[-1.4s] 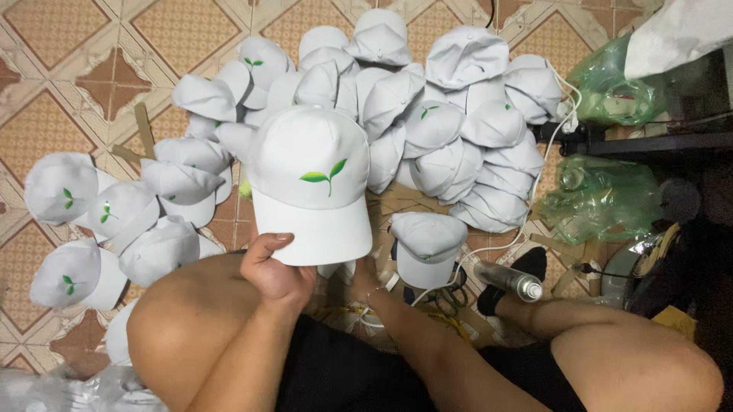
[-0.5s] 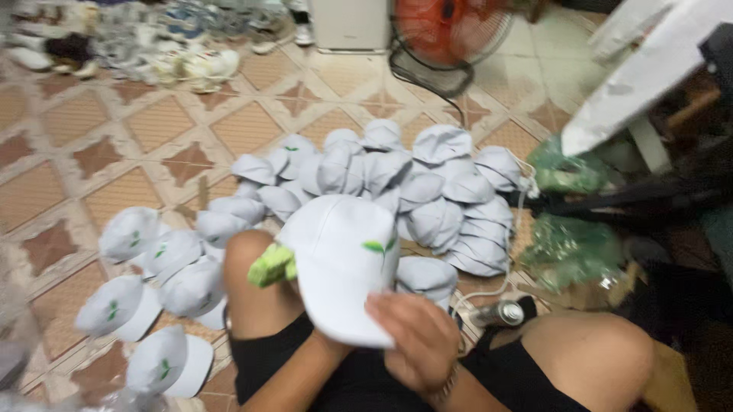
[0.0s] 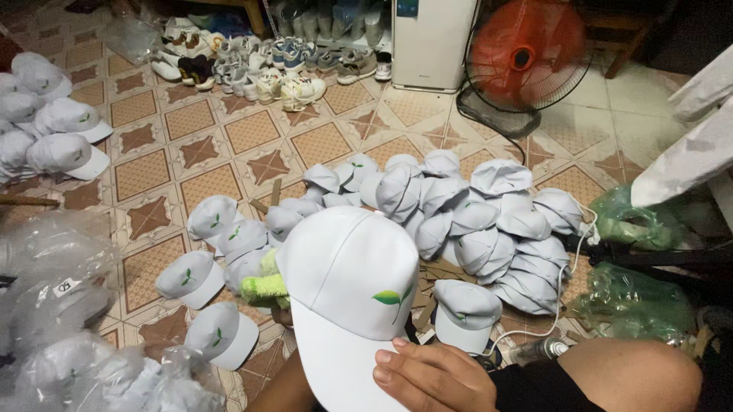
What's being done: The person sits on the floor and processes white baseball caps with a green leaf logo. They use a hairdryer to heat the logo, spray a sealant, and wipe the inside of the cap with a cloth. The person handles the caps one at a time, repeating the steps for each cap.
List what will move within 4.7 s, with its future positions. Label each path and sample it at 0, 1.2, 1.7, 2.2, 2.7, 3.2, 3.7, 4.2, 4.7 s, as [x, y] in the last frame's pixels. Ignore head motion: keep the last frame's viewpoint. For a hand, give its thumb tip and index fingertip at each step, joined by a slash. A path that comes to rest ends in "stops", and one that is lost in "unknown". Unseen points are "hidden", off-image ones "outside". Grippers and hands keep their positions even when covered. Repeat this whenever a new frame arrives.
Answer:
white cap with green leaf logo: [349, 300] [352, 340] [357, 347] [352, 298] [382, 301] [435, 321] [424, 338] [450, 262] [375, 267]
watermelon plush toy: [270, 263] [298, 285] [303, 293] [272, 285] [290, 296] [305, 408] [222, 327] [321, 380] [346, 357]
bright green cloth: [263, 288] [276, 306] [296, 309] [278, 274] [318, 287] [400, 331] [223, 253] [448, 374] [405, 320]
brown patterned cloth: hidden hidden hidden hidden hidden [348, 380] [391, 355] [426, 334] [455, 316]
left hand: [364, 286]/[389, 254] [331, 365]/[353, 336] [329, 392]/[353, 346] [352, 365]/[338, 297] [387, 319]/[374, 302] [297, 377]/[308, 351] [317, 357]/[313, 347] [394, 362]/[395, 291] [339, 264]/[373, 254]
right hand: [385, 379]/[381, 374] [385, 373]/[401, 286] [375, 375]/[374, 281] [386, 356]/[399, 327] [412, 328]/[413, 314] [484, 303]/[483, 298] [481, 309]/[475, 309] [439, 336]/[436, 318] [395, 331]/[395, 299]

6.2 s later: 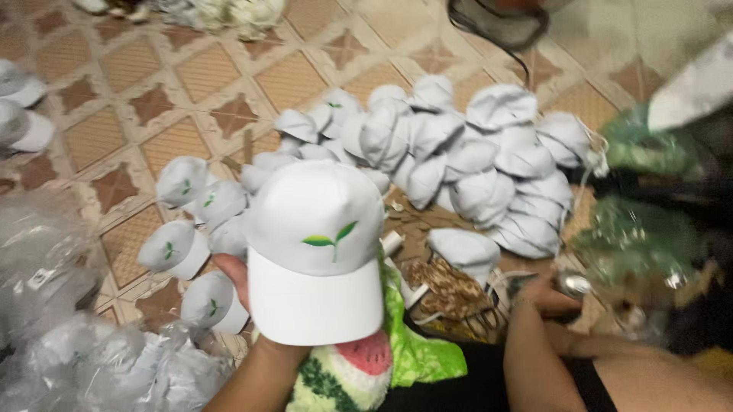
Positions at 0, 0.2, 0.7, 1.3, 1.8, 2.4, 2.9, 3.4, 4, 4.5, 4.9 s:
white cap with green leaf logo: [315, 246] [310, 247] [295, 244] [270, 244] [288, 226] [287, 236] [291, 238] [290, 239] [295, 236] [288, 237] [285, 230]
silver spray can: [555, 284] [575, 231] [456, 278] [396, 282] [383, 272] [405, 241] [388, 251] [391, 264] [429, 232] [351, 235] [356, 275]
left hand: [219, 257]/[303, 212] [191, 285]/[294, 215] [218, 351]/[298, 221] [196, 299]/[275, 223] [321, 305]/[332, 270] [256, 297]/[285, 229] [246, 294]/[278, 234] [243, 296]/[276, 234] [272, 306]/[296, 240] [298, 309]/[316, 248] [291, 303]/[309, 242]
right hand: [552, 266]/[586, 286] [584, 228]/[654, 257] [480, 259]/[524, 201] [373, 291]/[408, 211] [362, 274]/[385, 207] [376, 272]/[398, 221] [368, 283]/[371, 234] [381, 295]/[375, 245] [379, 241]/[373, 173] [337, 286]/[318, 217] [342, 307]/[326, 259]

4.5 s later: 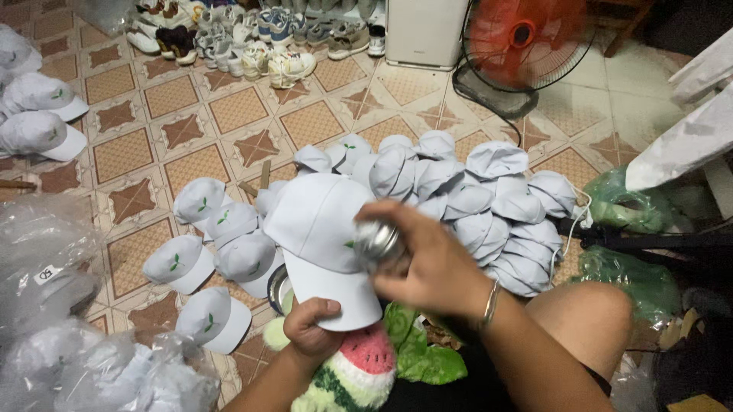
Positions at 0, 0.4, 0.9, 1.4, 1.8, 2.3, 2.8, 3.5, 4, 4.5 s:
white cap with green leaf logo: [323, 243] [320, 237] [328, 179] [392, 172] [399, 164] [387, 177] [395, 165] [389, 147] [409, 241] [388, 254]
silver spray can: [380, 244] [377, 286] [556, 275] [523, 346] [529, 305] [526, 318] stops
brown cardboard strip: hidden hidden hidden hidden hidden hidden [436, 232] [491, 255] [449, 269] hidden
left hand: [327, 308]/[345, 256] [320, 302]/[337, 252] [306, 216]/[315, 170] [381, 171]/[391, 166] [368, 153]/[387, 150] [364, 173]/[377, 179] [390, 180]/[384, 172] [448, 253]/[417, 161] [414, 328]/[431, 257] [398, 302]/[408, 286]
right hand: [375, 277]/[366, 216] [373, 302]/[365, 255] [553, 234]/[597, 223] [525, 304]/[561, 311] [497, 268]/[513, 260] [423, 245]/[430, 234] [436, 243]/[435, 235] [496, 247]/[491, 245] [462, 260]/[448, 256] [386, 266]/[391, 257]

